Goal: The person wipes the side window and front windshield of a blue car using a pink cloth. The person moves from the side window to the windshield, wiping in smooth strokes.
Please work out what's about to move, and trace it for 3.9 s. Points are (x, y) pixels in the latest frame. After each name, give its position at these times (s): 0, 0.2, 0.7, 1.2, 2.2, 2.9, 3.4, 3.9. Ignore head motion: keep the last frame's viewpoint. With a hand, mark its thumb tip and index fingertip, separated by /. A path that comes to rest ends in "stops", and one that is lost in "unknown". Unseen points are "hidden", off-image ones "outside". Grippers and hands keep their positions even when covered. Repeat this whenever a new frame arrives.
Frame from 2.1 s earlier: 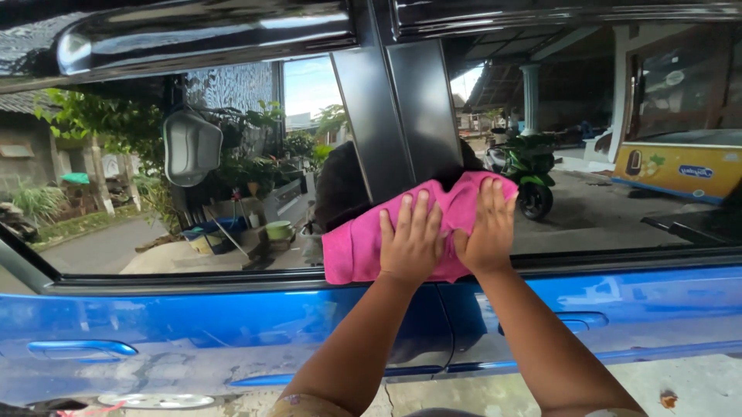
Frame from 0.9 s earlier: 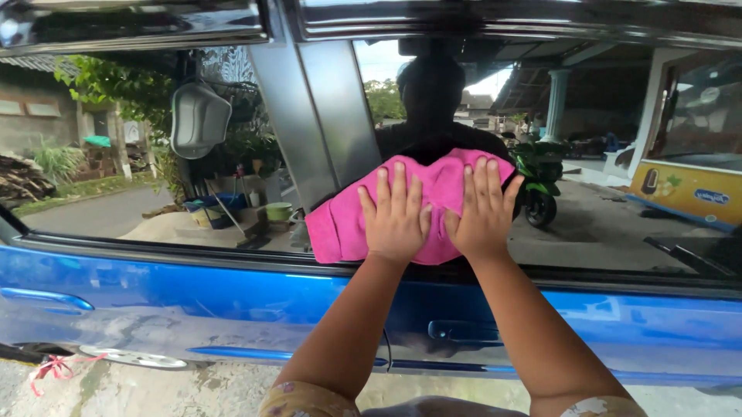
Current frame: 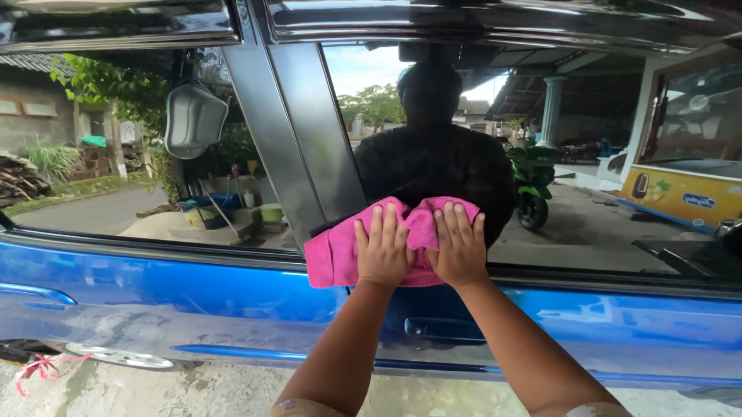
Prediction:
pink cloth: (394, 242) (397, 243) (397, 224) (421, 211) (442, 233) (490, 220) (480, 248) (481, 249)
left hand: (412, 242)/(407, 212) (415, 242)/(410, 213) (419, 225)/(411, 194) (438, 214)/(431, 176) (464, 234)/(452, 205) (514, 220)/(498, 188) (503, 245)/(492, 218) (504, 245)/(493, 220)
right hand: (432, 239)/(433, 209) (435, 240)/(437, 208) (437, 221)/(443, 184) (461, 203)/(490, 168) (481, 228)/(490, 193) (532, 216)/(546, 182) (517, 246)/(523, 217) (518, 246)/(523, 217)

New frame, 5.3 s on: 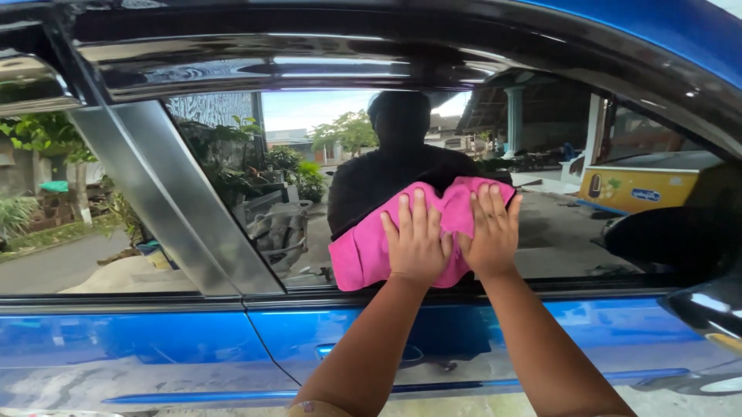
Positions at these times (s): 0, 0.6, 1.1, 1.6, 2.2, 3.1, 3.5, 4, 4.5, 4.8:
pink cloth: (422, 233) (442, 265) (484, 236) (511, 229) (503, 256) (470, 261) (485, 237) (532, 250) (560, 258) (612, 231)
left hand: (448, 230)/(435, 199) (464, 263)/(455, 238) (507, 233)/(489, 205) (538, 226)/(527, 195) (529, 259)/(524, 230) (492, 263)/(483, 236) (504, 229)/(493, 204) (545, 243)/(540, 224) (561, 253)/(564, 229) (602, 227)/(600, 199)
right hand: (460, 221)/(471, 190) (470, 258)/(476, 230) (521, 226)/(529, 192) (554, 220)/(572, 188) (541, 247)/(555, 219) (504, 251)/(515, 221) (526, 221)/(531, 189) (571, 236)/(569, 208) (604, 246)/(595, 220) (655, 217)/(654, 188)

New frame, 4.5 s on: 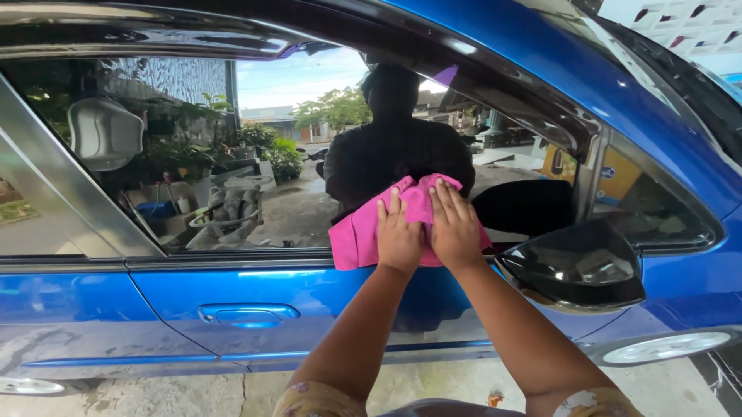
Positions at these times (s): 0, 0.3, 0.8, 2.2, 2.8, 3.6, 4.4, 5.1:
pink cloth: (408, 224) (443, 198) (463, 206) (463, 211) (461, 209) (456, 183) (504, 193) (580, 197)
left hand: (420, 220)/(421, 197) (448, 195)/(445, 168) (480, 208)/(478, 185) (487, 212)/(488, 187) (480, 208)/(487, 185) (482, 178)/(489, 155) (527, 191)/(537, 167) (582, 207)/(592, 177)
right hand: (436, 211)/(430, 187) (467, 184)/(462, 155) (501, 192)/(505, 159) (495, 205)/(504, 167) (503, 204)/(498, 170) (508, 172)/(509, 138) (567, 184)/(566, 156) (628, 196)/(631, 164)

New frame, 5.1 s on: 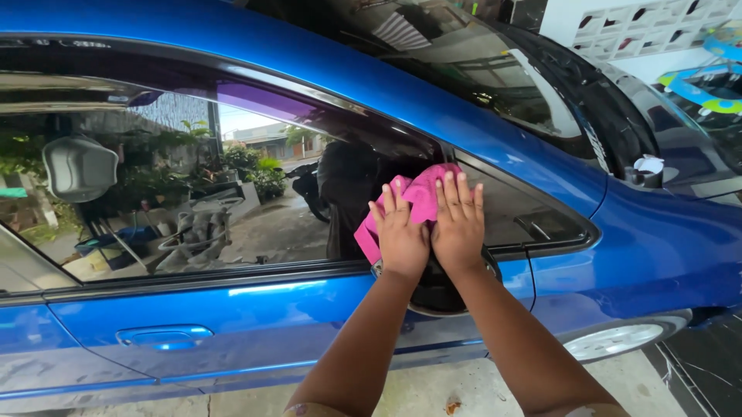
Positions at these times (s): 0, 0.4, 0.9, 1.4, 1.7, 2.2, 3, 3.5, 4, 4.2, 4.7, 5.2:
pink cloth: (408, 211) (411, 216) (411, 222) (405, 223) (404, 223) (406, 222) (460, 219) (446, 214) (375, 232) (326, 267) (285, 375) outside
left hand: (422, 219)/(422, 192) (421, 223)/(418, 197) (418, 226)/(417, 199) (416, 227)/(415, 201) (417, 230)/(417, 204) (423, 230)/(423, 205) (470, 239)/(469, 207) (457, 230)/(454, 200) (386, 245)/(375, 217) (344, 265)/(334, 239) (307, 353)/(280, 340) outside
right hand: (441, 208)/(435, 180) (439, 216)/(431, 187) (431, 223)/(430, 191) (425, 224)/(426, 194) (429, 225)/(425, 195) (434, 227)/(437, 197) (490, 233)/(493, 199) (470, 229)/(474, 194) (403, 238)/(394, 208) (355, 261)/(348, 227) (311, 347)/(286, 321) outside

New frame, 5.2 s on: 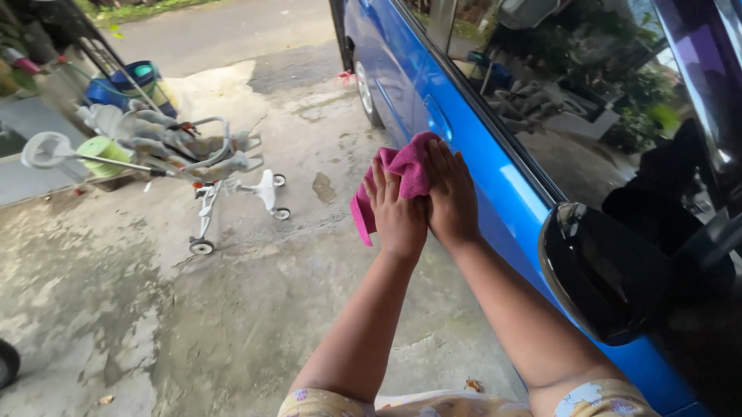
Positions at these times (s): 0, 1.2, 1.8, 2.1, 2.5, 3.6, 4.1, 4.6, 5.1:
pink cloth: (398, 182) (351, 281) (442, 364) (515, 406) (597, 378) outside outside outside outside
left hand: (420, 187)/(409, 163) (381, 287)/(362, 257) (469, 364)/(451, 333) (550, 401)/(535, 369) (640, 385)/(636, 349) outside outside outside outside
right hand: (416, 183)/(419, 152) (372, 286)/(377, 253) (470, 374)/(473, 336) (552, 415)/(568, 380) (655, 388)/(675, 353) outside outside outside outside

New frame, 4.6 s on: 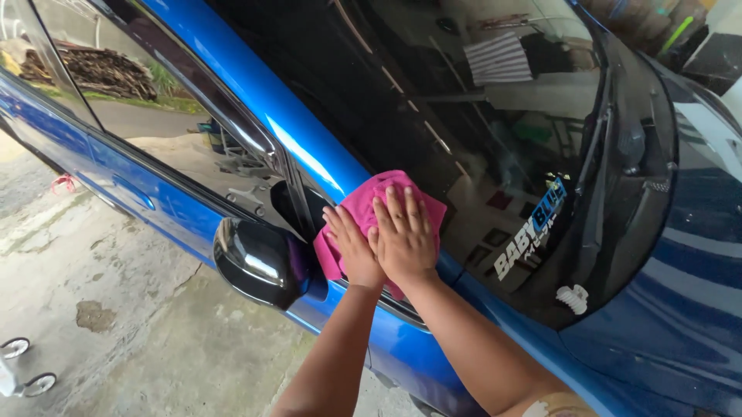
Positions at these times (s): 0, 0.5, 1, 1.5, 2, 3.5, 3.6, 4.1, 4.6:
pink cloth: (380, 229) (359, 221) (318, 187) (326, 198) (361, 240) (437, 265) (441, 268) (443, 275) (449, 287)
left hand: (375, 225)/(337, 206) (374, 222)/(349, 184) (329, 176)/(315, 139) (338, 194)/(331, 160) (379, 243)/(373, 210) (467, 263)/(460, 234) (471, 266)/(463, 238) (472, 272)/(464, 245) (476, 284)/(467, 257)
right hand: (372, 227)/(373, 197) (377, 220)/(373, 189) (347, 184)/(350, 155) (355, 198)/(356, 169) (390, 239)/(392, 210) (479, 264)/(482, 242) (483, 266)/(487, 245) (482, 271)/(488, 253) (487, 285)/(492, 263)

